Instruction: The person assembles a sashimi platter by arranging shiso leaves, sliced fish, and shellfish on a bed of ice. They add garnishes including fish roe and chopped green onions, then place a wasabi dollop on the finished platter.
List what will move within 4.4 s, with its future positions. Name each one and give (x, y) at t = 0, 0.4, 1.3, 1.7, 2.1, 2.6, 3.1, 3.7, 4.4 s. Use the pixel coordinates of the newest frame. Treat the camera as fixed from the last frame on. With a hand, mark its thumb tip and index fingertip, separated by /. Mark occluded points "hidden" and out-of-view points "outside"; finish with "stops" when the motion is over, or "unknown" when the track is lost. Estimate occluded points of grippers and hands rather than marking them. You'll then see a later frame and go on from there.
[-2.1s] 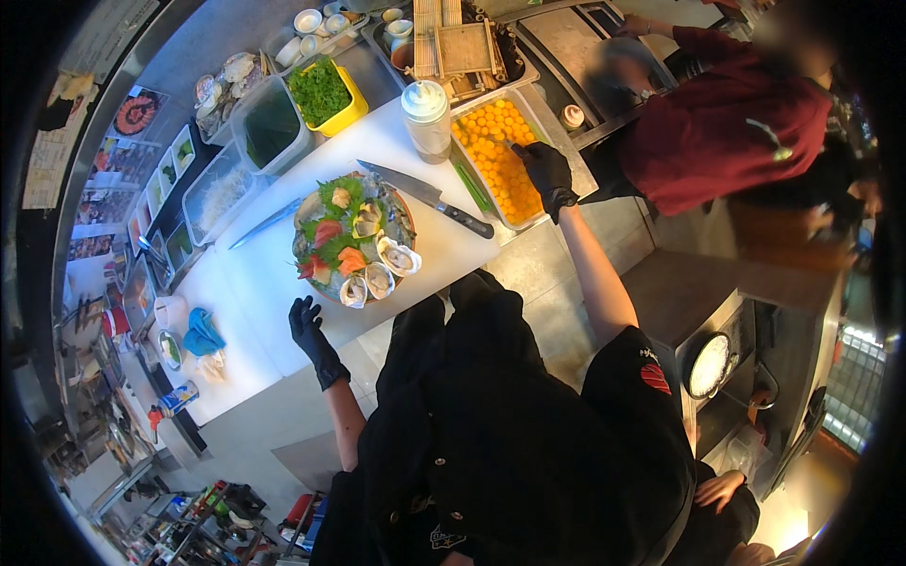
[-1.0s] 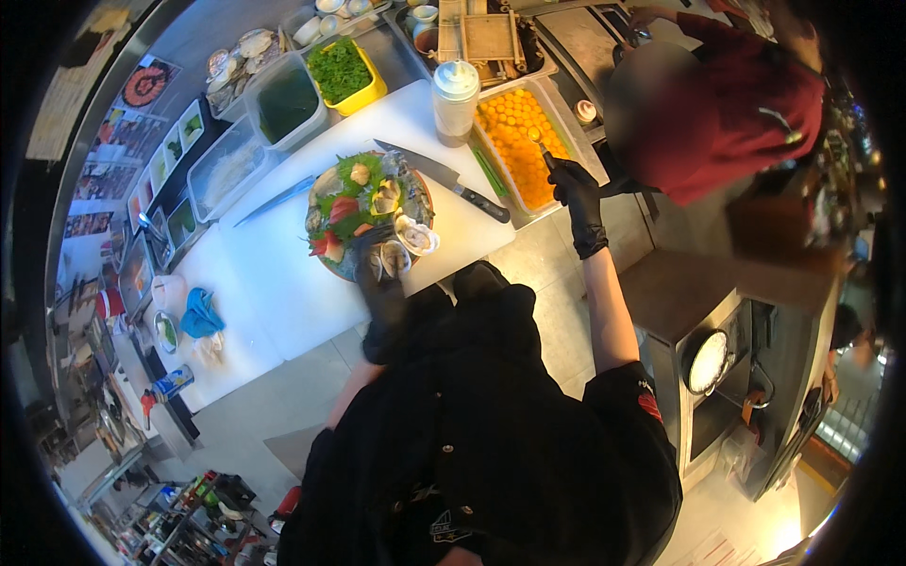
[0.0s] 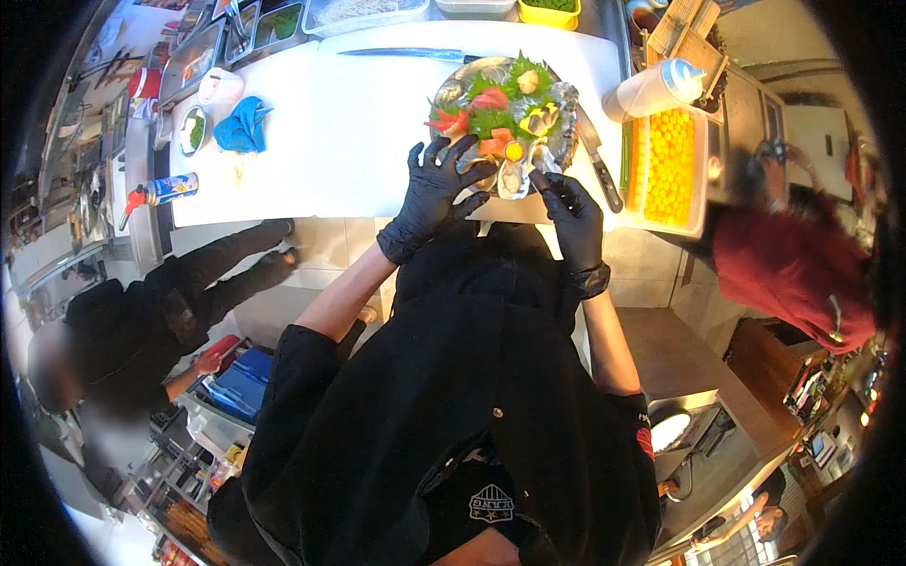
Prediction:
metal spoon: (528, 167) (521, 169) (672, 153) (659, 126) (647, 125) (650, 126) (659, 142) (686, 151) hidden
small egg yolk: (514, 151) (506, 154) (490, 162) (482, 166) stops
left hand: (484, 196)/(489, 166) (487, 195)/(490, 167) (540, 215)/(558, 198) (617, 209)/(633, 191) (618, 182)/(629, 164) (632, 132)/(619, 120) (633, 132)/(625, 131) (389, 68)/(387, 64) (236, 123)/(231, 123)
right hand: (546, 194)/(548, 178) (539, 195)/(542, 181) (676, 178)/(683, 172) (670, 141)/(668, 131) (658, 136)/(658, 134) (662, 140)/(657, 139) (670, 158)/(671, 155) (690, 167)/(687, 167) (687, 183)/(690, 183)

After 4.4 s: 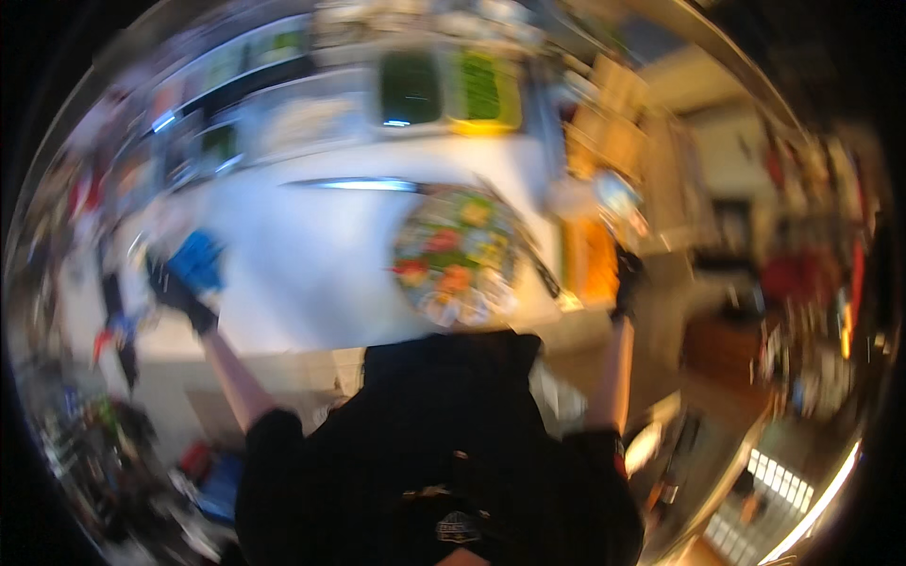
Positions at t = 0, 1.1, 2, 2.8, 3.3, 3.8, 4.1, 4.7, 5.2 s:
metal spoon: hidden (590, 215) (602, 252) (612, 265) (499, 288) (484, 292) (485, 295) (602, 249) (595, 238)
small egg yolk: hidden (582, 204) (598, 241) (610, 256) (485, 277) (468, 282) (466, 289) stops
left hand: (185, 245)/(179, 244) (373, 311)/(369, 295) (595, 250)/(595, 238) (579, 300)/(579, 266) (472, 319)/(462, 288) (468, 314)/(455, 295) (466, 315)/(454, 297) (462, 314)/(447, 298) (477, 330)/(467, 312)
right hand: (615, 252)/(618, 250) (598, 227)/(597, 225) (609, 272)/(606, 266) (616, 283)/(614, 276) (516, 306)/(517, 291) (506, 306)/(507, 292) (507, 307)/(503, 293) (610, 269)/(614, 258) (601, 246)/(602, 236)

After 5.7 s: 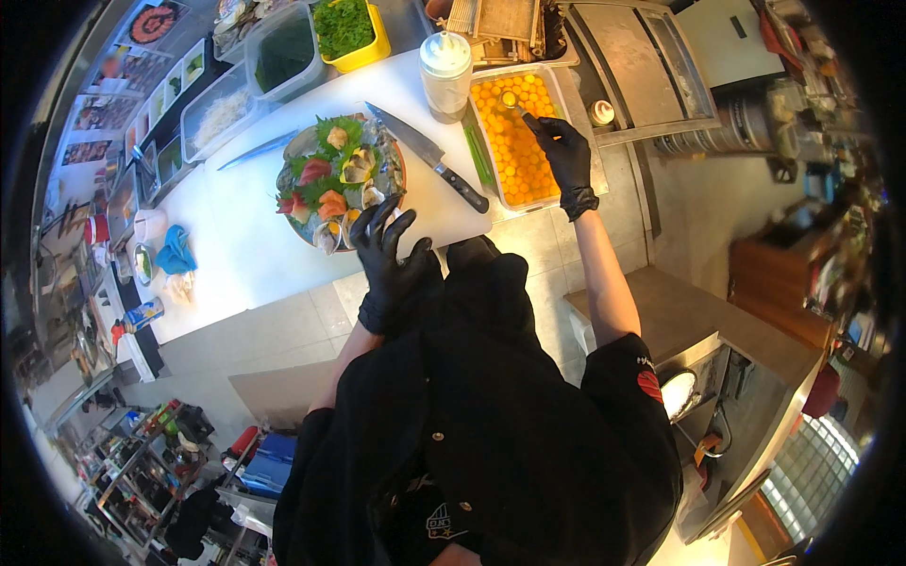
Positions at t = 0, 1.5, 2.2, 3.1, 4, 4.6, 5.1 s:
metal spoon: (521, 112) (568, 171) (227, 227) hidden hidden hidden hidden
translucent squeeze bottle: (446, 75) (446, 75) (446, 75) (446, 75) (484, 201) (418, 235) (398, 253)
small egg yolk: (510, 99) (369, 200) stops
left hand: (426, 239)/(412, 214) (300, 311)/(282, 310) (186, 265)/(169, 268) (192, 262)/(184, 262) (249, 268)/(229, 256) (253, 262)/(235, 249) (253, 262)/(241, 248)
right hand: (537, 134)/(539, 121) (570, 208)/(570, 193) (245, 245)/(246, 230) (355, 141)/(387, 114) (511, 165)/(556, 122) (435, 256)/(402, 212) (411, 275)/(378, 231)

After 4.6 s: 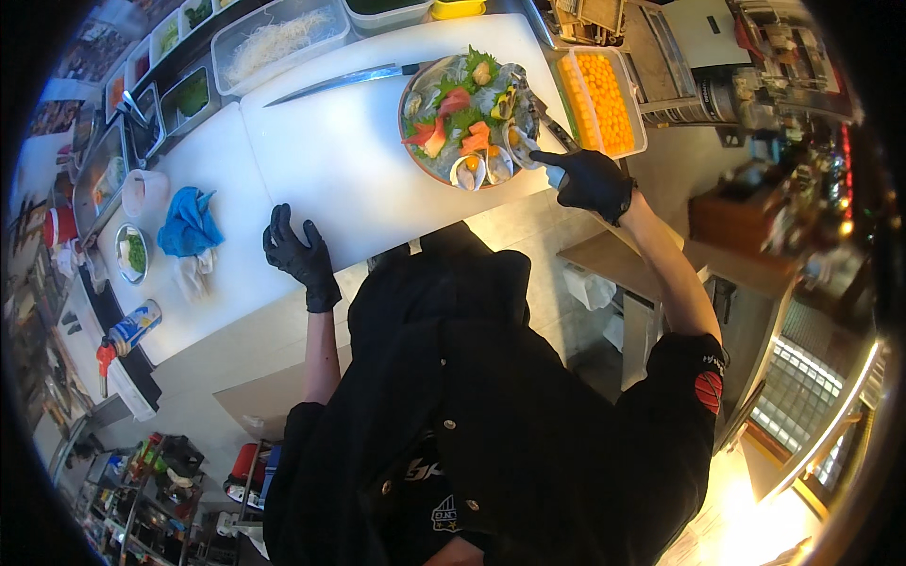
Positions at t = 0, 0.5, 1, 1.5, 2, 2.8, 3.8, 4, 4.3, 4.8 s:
translucent squeeze bottle: (555, 173) (546, 186) (542, 188) (521, 188) (522, 187) (546, 19) stops
metal bowl of chopped green onions: (132, 253) (132, 253) (132, 253) (132, 253) (132, 253) (132, 253) (139, 248) (140, 260) (223, 226) (394, 201)
left hand: (306, 224)/(286, 207) (307, 223)/(293, 205) (308, 221)/(297, 207) (309, 223)/(300, 207) (310, 224)/(301, 208) (304, 234)/(294, 220) (151, 265)/(158, 262) (153, 283)/(162, 281) (227, 254)/(228, 256) (362, 217)/(356, 224)
right hand: (566, 192)/(532, 152) (548, 210)/(509, 169) (547, 214)/(504, 173) (523, 201)/(477, 175) (527, 202)/(476, 172) (539, 2)/outside (218, 241)/(206, 228) (191, 244)/(180, 236) (238, 240)/(225, 228) (411, 212)/(405, 194)

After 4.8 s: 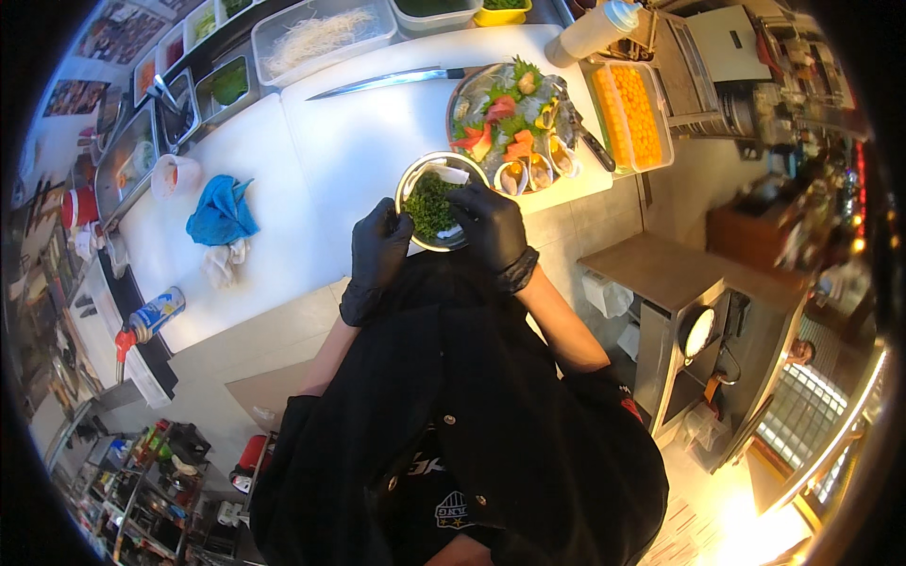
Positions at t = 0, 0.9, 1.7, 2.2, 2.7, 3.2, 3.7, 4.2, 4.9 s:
metal bowl of chopped green onions: (442, 201) (443, 199) (470, 203) (471, 209) (449, 209) (371, 201) (159, 233) (148, 233) (148, 233)
plastic cup of orange-red garnish: (176, 178) (176, 178) (176, 178) (176, 178) (176, 178) (176, 178) (176, 178) (185, 165) (404, 167)
thin metal garnish spoon: (177, 166) (177, 166) (177, 166) (177, 166) (177, 166) (177, 166) (177, 166) (193, 147) (450, 170)
left hand: (406, 215)/(399, 221) (405, 216)/(396, 227) (425, 218)/(420, 227) (429, 225)/(422, 230) (413, 226)/(405, 233) (348, 224)/(344, 227) (172, 248)/(178, 248) (209, 158)/(156, 164) (418, 190)/(389, 138)
right hand: (456, 213)/(452, 195) (540, 180)/(537, 167) (575, 163)/(573, 150) (463, 230)/(451, 212) (523, 182)/(516, 173) (389, 204)/(375, 193) (376, 212)/(368, 207) (379, 198)/(369, 180) (480, 171)/(472, 163)

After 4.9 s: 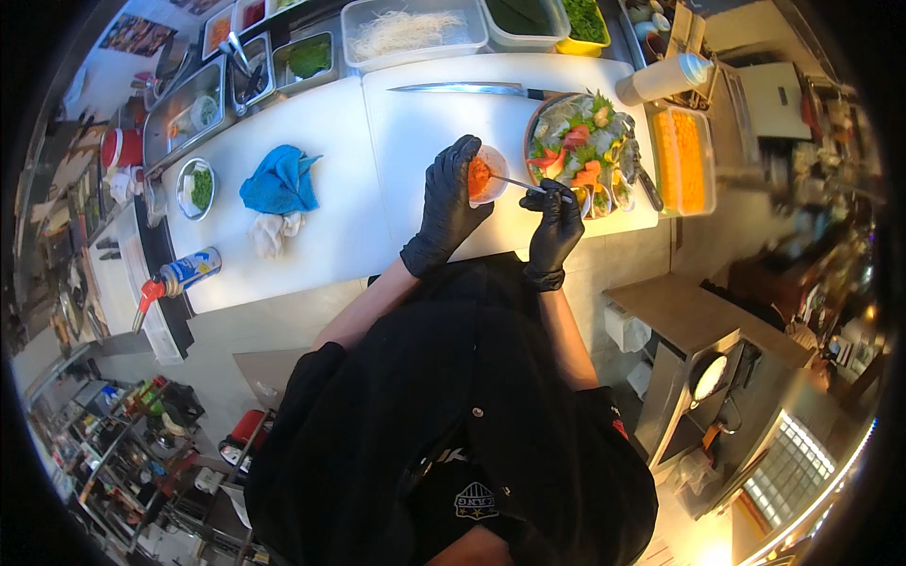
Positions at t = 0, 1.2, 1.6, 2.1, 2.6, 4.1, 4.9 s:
plastic cup of orange-red garnish: (481, 174) (485, 172) (485, 172) (485, 172) (485, 172) (436, 128) (335, 113)
thin metal garnish spoon: (524, 185) (616, 224) (625, 225) (632, 220) (643, 213) hidden (352, 109)
left hand: (488, 198)/(475, 144) (575, 229)/(589, 188) (589, 231)/(600, 190) (596, 224)/(608, 183) (611, 224)/(628, 189) (460, 158)/(411, 93) (189, 113)/(181, 111)
right hand: (551, 191)/(543, 182) (642, 245)/(636, 233) (644, 246)/(640, 235) (649, 243)/(644, 230) (656, 244)/(653, 233) (449, 143)/(474, 116) (405, 164)/(405, 146)

